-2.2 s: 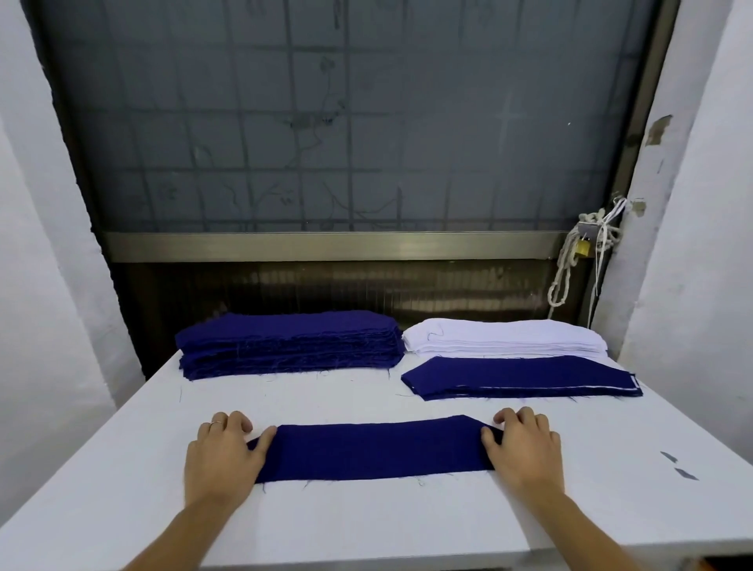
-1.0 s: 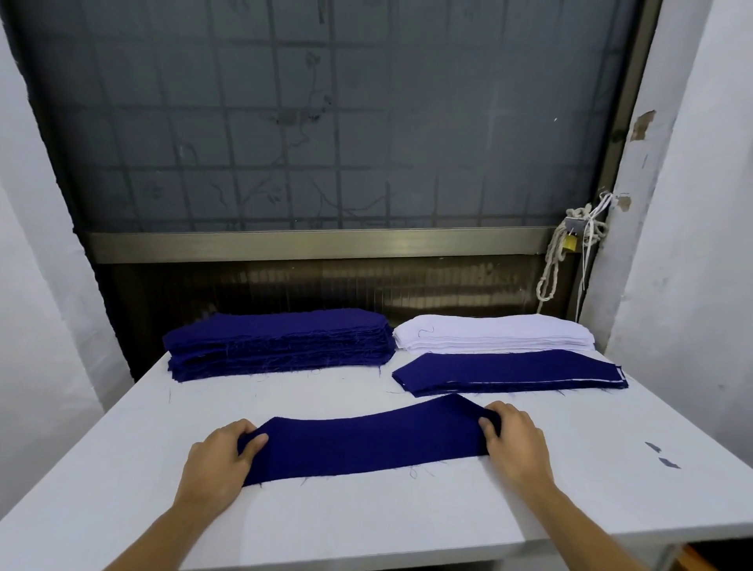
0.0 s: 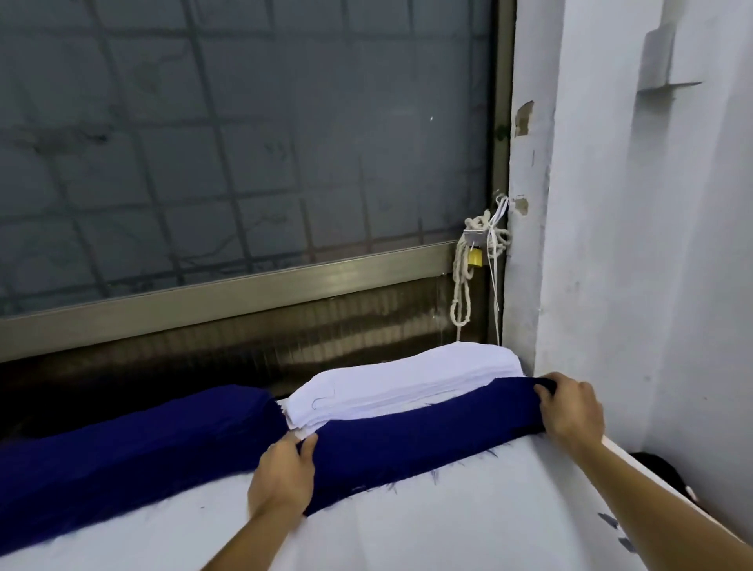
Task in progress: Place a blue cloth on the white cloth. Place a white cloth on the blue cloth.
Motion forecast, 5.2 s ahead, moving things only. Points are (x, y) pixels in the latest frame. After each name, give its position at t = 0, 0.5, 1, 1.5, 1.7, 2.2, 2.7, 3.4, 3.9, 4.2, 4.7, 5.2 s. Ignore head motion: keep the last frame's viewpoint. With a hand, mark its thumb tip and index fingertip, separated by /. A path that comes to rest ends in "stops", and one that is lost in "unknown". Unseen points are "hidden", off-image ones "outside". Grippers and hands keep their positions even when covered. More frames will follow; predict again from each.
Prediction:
blue cloth piece: (135, 433) (135, 433) (135, 433) (135, 433) (135, 433) (135, 433) (135, 433) (135, 433) (110, 435) (75, 448) (81, 446) (150, 530)
left hand: (308, 430)/(306, 445) (301, 444)/(297, 475) (292, 455)/(291, 464) (266, 445)/(269, 437) (200, 421)/(200, 416) (38, 450)/(35, 443) (20, 462)/(28, 438) (39, 444)/(32, 437) (27, 416)/(44, 406) (23, 418)/(44, 405) outside outside
right hand: (547, 383)/(543, 381) (542, 392)/(541, 395) (555, 399)/(548, 388) (472, 385)/(468, 387) (399, 373)/(397, 379) (230, 385)/(232, 386) (177, 411)/(181, 387) (169, 410)/(163, 393) (149, 413)/(135, 382) (64, 418)/(59, 405) (176, 406)/(183, 402) (335, 471)/(350, 494)

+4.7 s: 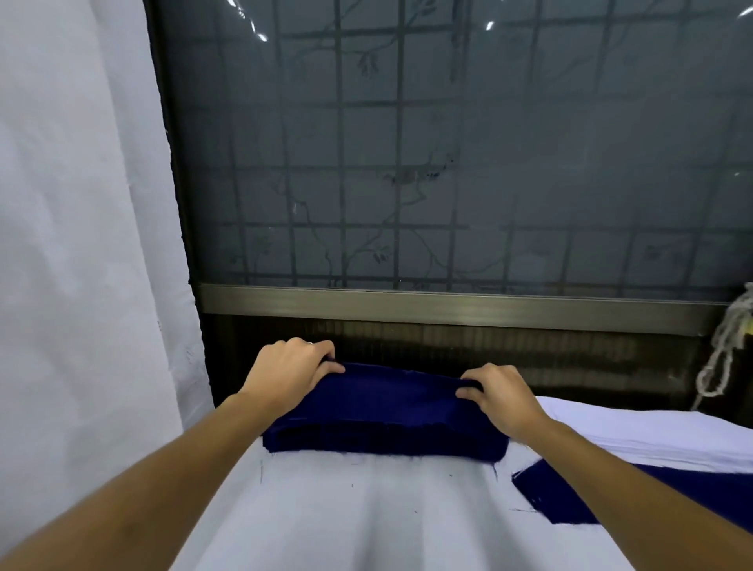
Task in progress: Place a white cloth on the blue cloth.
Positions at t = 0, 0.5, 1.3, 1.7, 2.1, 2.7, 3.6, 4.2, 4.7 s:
blue cloth piece: (388, 397) (450, 486) outside outside outside outside stops
white cloth piece: (647, 430) (647, 430) (647, 430) (647, 430) (647, 430) (647, 430) (660, 429) (607, 401) (555, 408)
left hand: (345, 363)/(334, 355) (369, 442)/(362, 435) (389, 521)/(366, 539) (364, 539)/(367, 532) (362, 546)/(363, 531) (527, 401)/(529, 399) (542, 388)/(539, 395) (539, 354)/(540, 362) (461, 353)/(461, 363)
right hand: (463, 390)/(461, 388) (616, 498)/(642, 525) outside outside outside (629, 435)/(636, 442) (580, 415)/(586, 396) (586, 388)/(597, 398) (600, 425)/(622, 443)

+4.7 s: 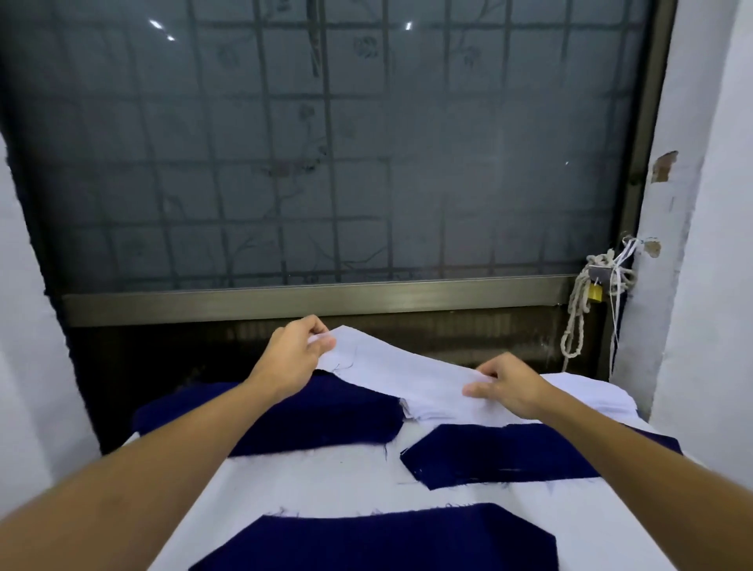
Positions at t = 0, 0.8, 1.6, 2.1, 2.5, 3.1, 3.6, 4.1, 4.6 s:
white cloth piece: (424, 380) (372, 519) (373, 554) (374, 554) (374, 553) (374, 553) (468, 509) stops
left hand: (329, 336)/(328, 345) (240, 495)/(223, 513) (229, 539)/(214, 553) (230, 534)/(212, 549) (204, 563)/(215, 549) (215, 540)/(210, 539) (342, 424)/(338, 427) (438, 378)/(426, 379) (439, 384)/(430, 386)
right hand: (460, 389)/(477, 403) (503, 493)/(519, 527) (530, 525)/(520, 525) (546, 529)/(518, 518) (547, 541)/(518, 524) (540, 531)/(518, 524) (523, 440)/(515, 438) (514, 387)/(512, 384) (501, 388)/(504, 385)

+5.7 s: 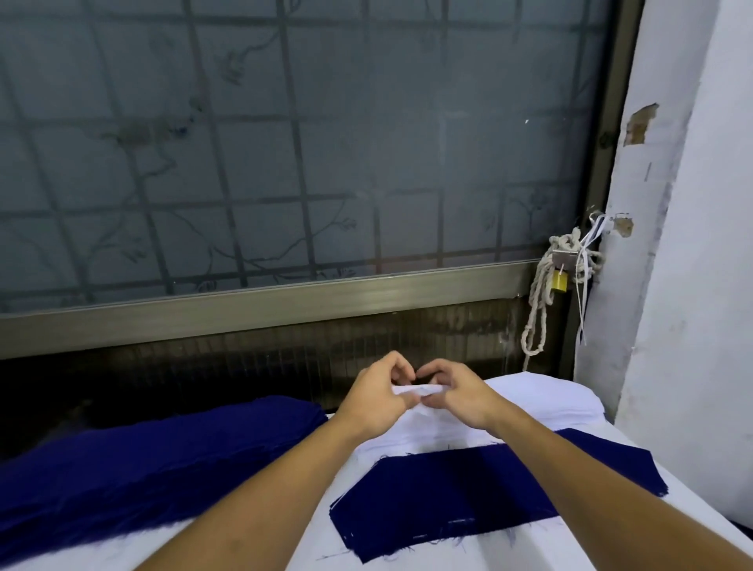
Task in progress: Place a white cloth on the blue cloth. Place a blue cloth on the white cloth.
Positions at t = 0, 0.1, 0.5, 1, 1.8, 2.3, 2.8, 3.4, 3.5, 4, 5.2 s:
white cloth piece: (453, 418) (454, 421) (445, 432) (396, 538) outside outside outside outside stops
left hand: (425, 393)/(416, 377) (434, 395)/(414, 378) (403, 399)/(398, 400) (323, 481)/(315, 474) outside outside outside outside outside (56, 506)/(44, 517) (51, 427)/(55, 433)
right hand: (421, 400)/(416, 375) (421, 403)/(415, 376) (419, 431)/(414, 402) (351, 487)/(359, 487) outside outside outside outside outside (365, 464)/(349, 469) (253, 407)/(252, 389)

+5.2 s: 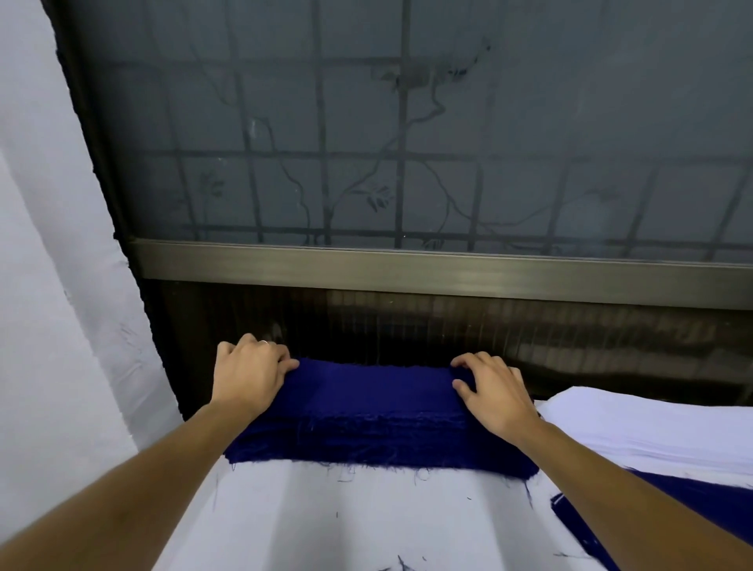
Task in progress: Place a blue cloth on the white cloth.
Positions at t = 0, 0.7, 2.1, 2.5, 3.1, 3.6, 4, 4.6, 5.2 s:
blue cloth piece: (374, 390) (339, 398) outside outside outside outside outside outside (731, 525)
left hand: (290, 352)/(289, 358) (333, 346)/(324, 346) (361, 470)/(331, 475) (381, 553)/(359, 541) outside outside outside outside (560, 464)/(560, 486)
right hand: (456, 375)/(451, 356) (335, 363)/(332, 355) outside outside outside outside outside outside outside

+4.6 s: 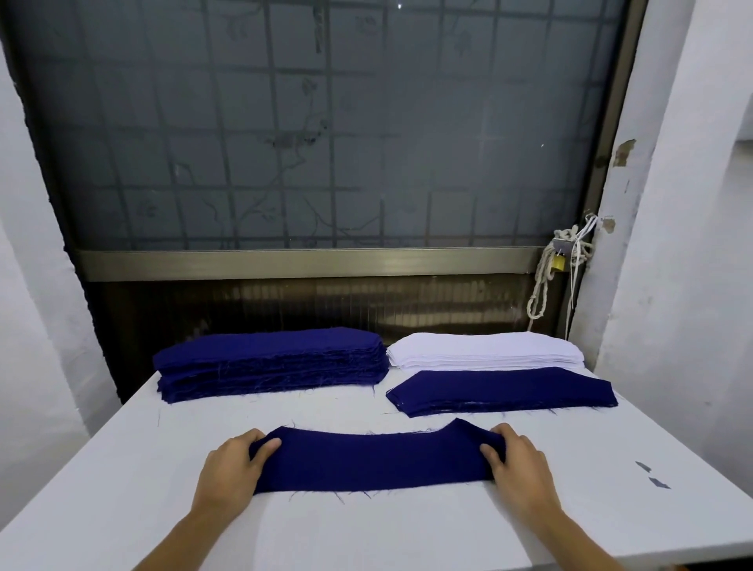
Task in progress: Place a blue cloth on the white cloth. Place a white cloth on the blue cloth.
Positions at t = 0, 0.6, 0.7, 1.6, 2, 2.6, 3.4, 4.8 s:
blue cloth piece: (376, 459) (468, 377) (482, 372) (494, 390) stops
blue cloth piece: (268, 345) (268, 345) (268, 345) (268, 345) (268, 345) (268, 345) (268, 345) (303, 351)
left hand: (274, 437)/(266, 457) (377, 359)/(378, 370) (393, 351)/(392, 364) (407, 375)/(400, 377) (394, 356)/(392, 350) (249, 334)/(244, 335) (222, 343)/(218, 345) (224, 344)/(217, 345)
right hand: (488, 443)/(490, 445) (577, 364)/(577, 362) (587, 360)/(588, 357) (602, 390)/(597, 374) (524, 355)/(519, 351) (360, 329)/(357, 334) (298, 335)/(298, 321) (387, 329)/(388, 336)

